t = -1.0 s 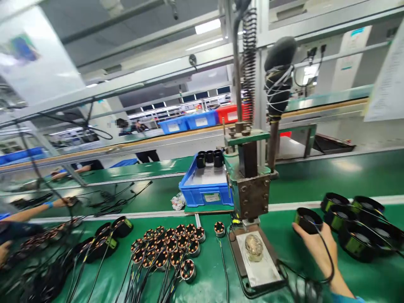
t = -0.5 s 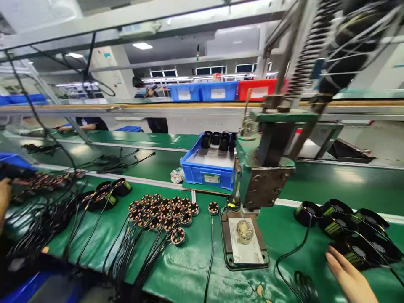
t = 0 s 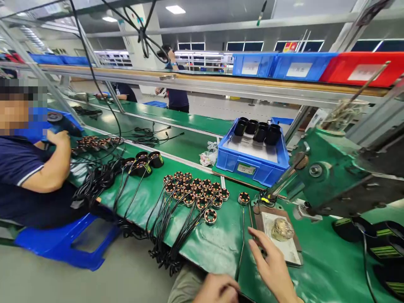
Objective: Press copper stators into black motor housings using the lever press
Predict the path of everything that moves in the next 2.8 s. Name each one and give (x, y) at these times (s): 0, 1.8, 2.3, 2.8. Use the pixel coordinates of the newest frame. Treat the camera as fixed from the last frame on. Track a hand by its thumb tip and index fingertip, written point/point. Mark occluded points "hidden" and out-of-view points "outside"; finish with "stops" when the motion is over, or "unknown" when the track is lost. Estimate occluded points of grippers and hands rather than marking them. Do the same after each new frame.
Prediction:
black motor housing with cable: (155, 159) (159, 162) (194, 177) (307, 243)
right hand: (251, 242)/(248, 232) (153, 161)/(160, 163) (187, 186)/(201, 176) (296, 244)/(316, 236)

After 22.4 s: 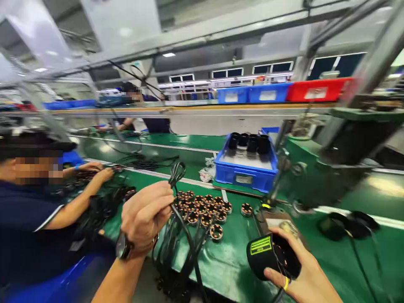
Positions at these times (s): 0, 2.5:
black motor housing with cable: (273, 257) (295, 223)

